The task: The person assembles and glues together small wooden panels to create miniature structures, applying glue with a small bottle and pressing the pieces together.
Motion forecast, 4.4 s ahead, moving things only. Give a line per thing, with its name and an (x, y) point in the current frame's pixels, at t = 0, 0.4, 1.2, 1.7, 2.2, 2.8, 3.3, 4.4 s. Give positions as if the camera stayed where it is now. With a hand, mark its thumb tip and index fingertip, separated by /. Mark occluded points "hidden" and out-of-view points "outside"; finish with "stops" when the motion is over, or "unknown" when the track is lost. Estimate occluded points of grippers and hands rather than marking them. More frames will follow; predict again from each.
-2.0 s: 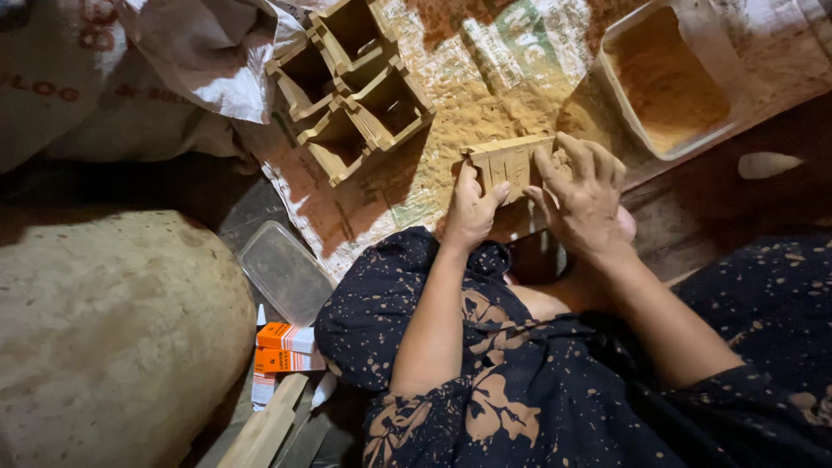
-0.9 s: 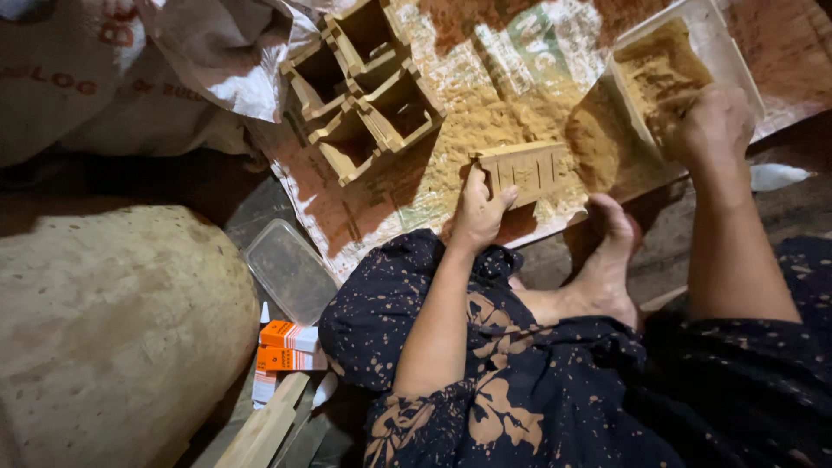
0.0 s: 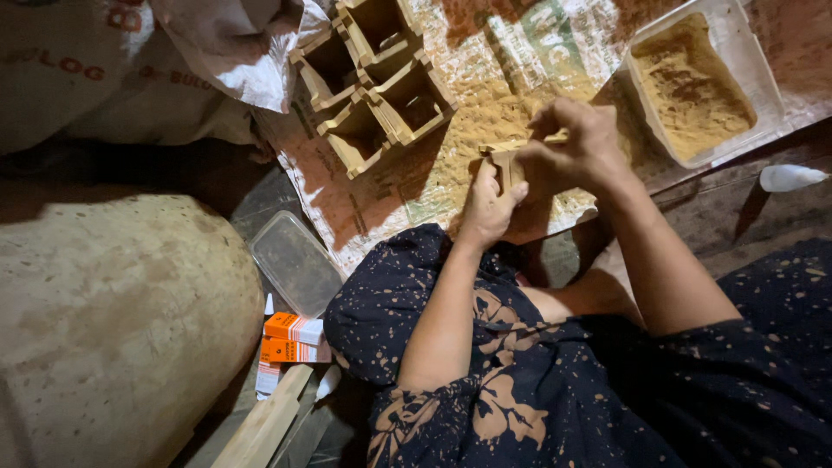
left hand: (522, 186)/(512, 165) (523, 180)/(511, 157) (521, 183)/(505, 180) (520, 187)/(509, 175) (525, 181)/(515, 158) (524, 181)/(513, 160) (525, 181)/(515, 160) (513, 178)/(501, 168)
right hand: (527, 149)/(536, 136) (630, 78)/(623, 90) (532, 152)/(538, 143) (515, 140)/(527, 138) (641, 73)/(635, 85) (692, 93)/(687, 87) (663, 107)/(675, 102) (793, 175)/outside

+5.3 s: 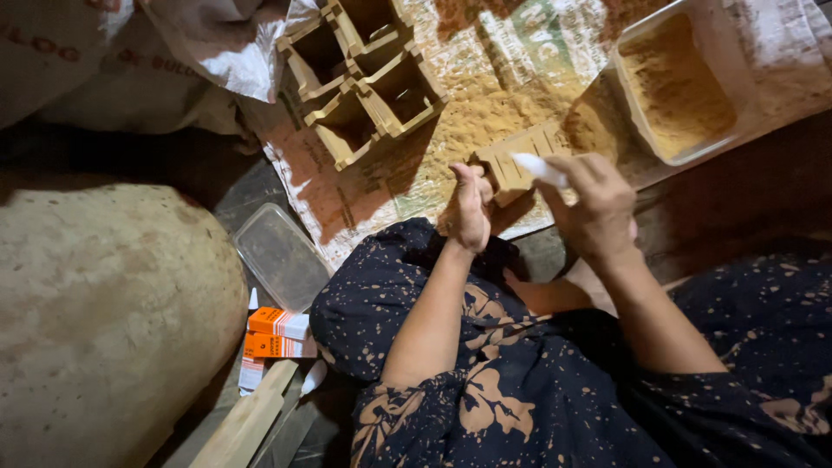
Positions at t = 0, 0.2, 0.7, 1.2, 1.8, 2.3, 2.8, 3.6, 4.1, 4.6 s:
small white glue bottle: (542, 170) (521, 176) (512, 176) (509, 177) (510, 177) (519, 172) (533, 164) (557, 155) (572, 148) (794, 139)
left hand: (451, 165)/(476, 187) (449, 157)/(482, 181) (446, 157)/(497, 162) (451, 155)/(490, 172) (451, 151)/(490, 177) (453, 161)/(478, 190) (453, 162)/(476, 188) (454, 165)/(475, 190) (452, 164)/(476, 188) (448, 167)/(448, 153)
right hand: (539, 179)/(549, 164) (522, 183)/(528, 168) (516, 178)/(518, 171) (515, 179)/(510, 172) (516, 182)/(512, 175) (526, 175)/(525, 172) (537, 168)/(539, 164) (563, 161)/(561, 153) (579, 162)/(580, 149) (770, 142)/(801, 128)

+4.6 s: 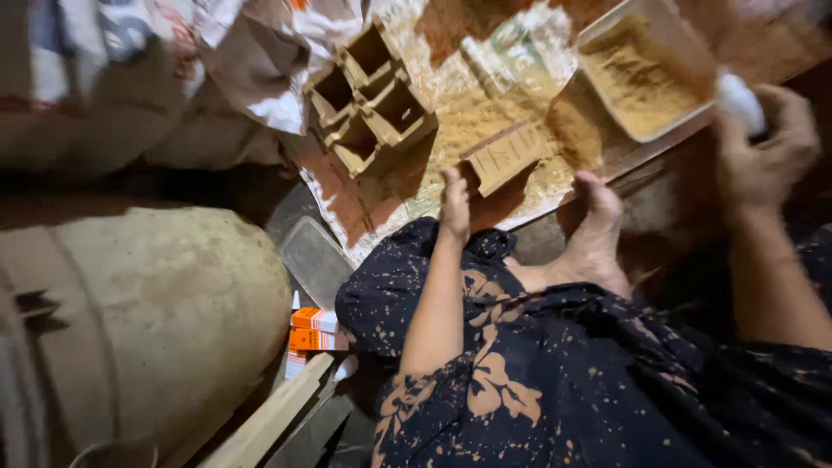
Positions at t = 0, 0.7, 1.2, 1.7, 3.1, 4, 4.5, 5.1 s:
small slotted wooden box: (503, 156) (519, 167) (519, 167) (519, 167) (520, 154) stops
small white glue bottle: (738, 103) hidden hidden hidden (812, 97) stops
left hand: (445, 172)/(451, 164) (385, 243)/(353, 212) (320, 303)/(285, 262) (442, 222)/(435, 224) (495, 188)/(489, 177) (504, 175)/(492, 186) (506, 175)/(491, 175) (503, 182)/(486, 161)
right hand: (724, 110)/(747, 93) outside (830, 62)/(827, 67) outside (676, 149)/(662, 139) (646, 108)/(664, 103) (632, 108)/(638, 122) (564, 169)/(541, 168)

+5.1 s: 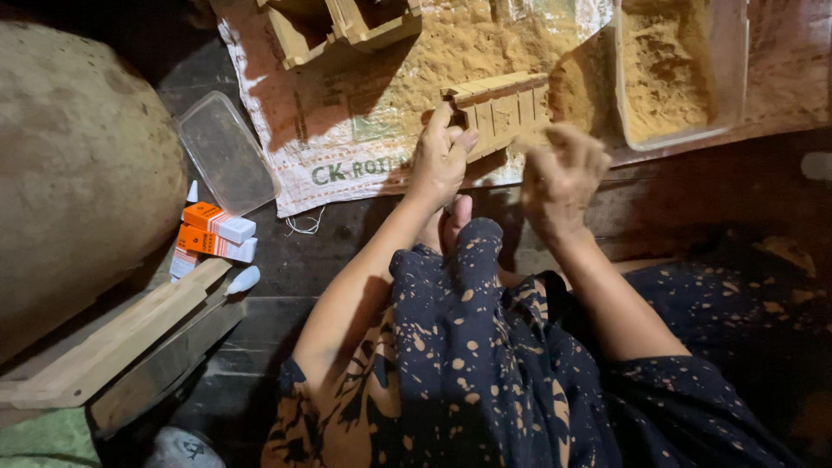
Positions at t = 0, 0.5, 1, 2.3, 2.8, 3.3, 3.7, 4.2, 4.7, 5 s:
small slotted wooden box: (502, 114) (500, 115) (502, 113) (496, 113) (499, 113) (512, 122) (508, 125) (498, 125) (501, 133) (516, 130)
left hand: (470, 136)/(459, 101) (473, 132)/(455, 104) (451, 117)/(455, 98) (462, 118)/(467, 118) (497, 169)/(453, 103) (485, 162)/(473, 108) (472, 165)/(472, 109) (473, 161)/(478, 107) (475, 162)/(473, 110) (481, 169)/(472, 112)
right hand: (541, 146)/(518, 137) (569, 125)/(561, 123) (677, 107)/(675, 106) (524, 144)/(500, 132) (646, 88)/(641, 81) (608, 103)/(611, 110) (485, 157)/(504, 142) (475, 153)/(504, 120) (480, 139)/(523, 113) (589, 89)/(602, 89)

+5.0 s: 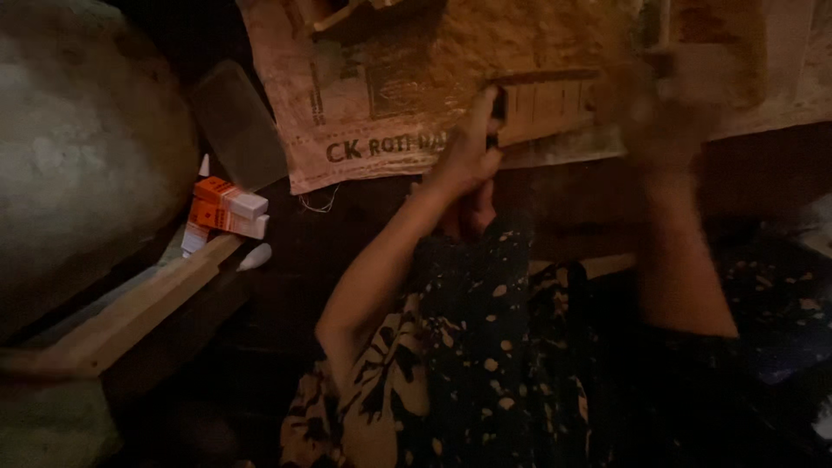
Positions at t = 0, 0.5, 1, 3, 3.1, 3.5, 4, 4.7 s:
small white glue bottle: hidden hidden hidden hidden hidden (589, 154) (550, 165) (543, 168)
left hand: (503, 148)/(496, 86) (513, 139)/(496, 81) (512, 141)/(493, 85) (540, 145)/(508, 89) (533, 140)/(496, 84) (540, 141)/(501, 83) (509, 146)/(499, 86) (506, 146)/(501, 86)
right hand: (629, 63)/(643, 64) (696, 73)/(685, 77) (558, 133)/(537, 123) unknown

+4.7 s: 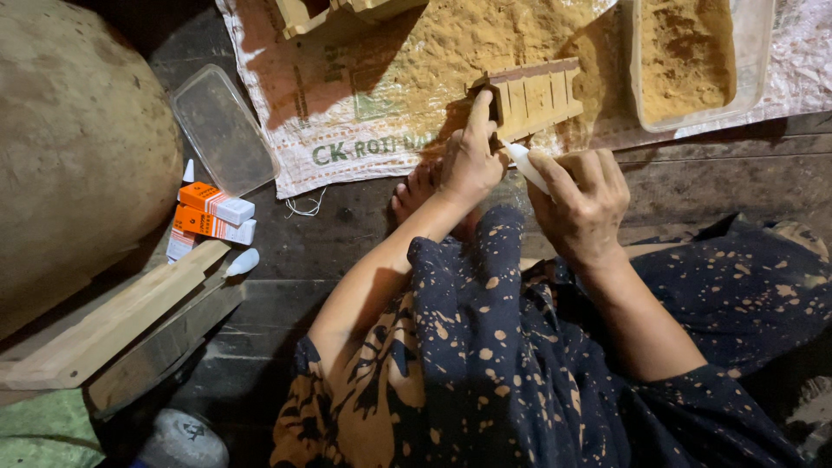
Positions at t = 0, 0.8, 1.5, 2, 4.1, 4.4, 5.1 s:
small slotted wooden box: (534, 100) (534, 100) (533, 101) (533, 102) (463, 81) stops
small white glue bottle: (529, 168) (529, 167) (560, 153) (579, 146) (829, 147) stops
left hand: (492, 148)/(485, 90) (508, 152)/(492, 93) (526, 144)/(494, 92) (528, 146)/(495, 87) unknown
right hand: (524, 162)/(532, 154) (534, 168)/(533, 164) (567, 150)/(566, 147) (581, 144)/(583, 139) (828, 184)/outside outside (757, 139)/(812, 93)

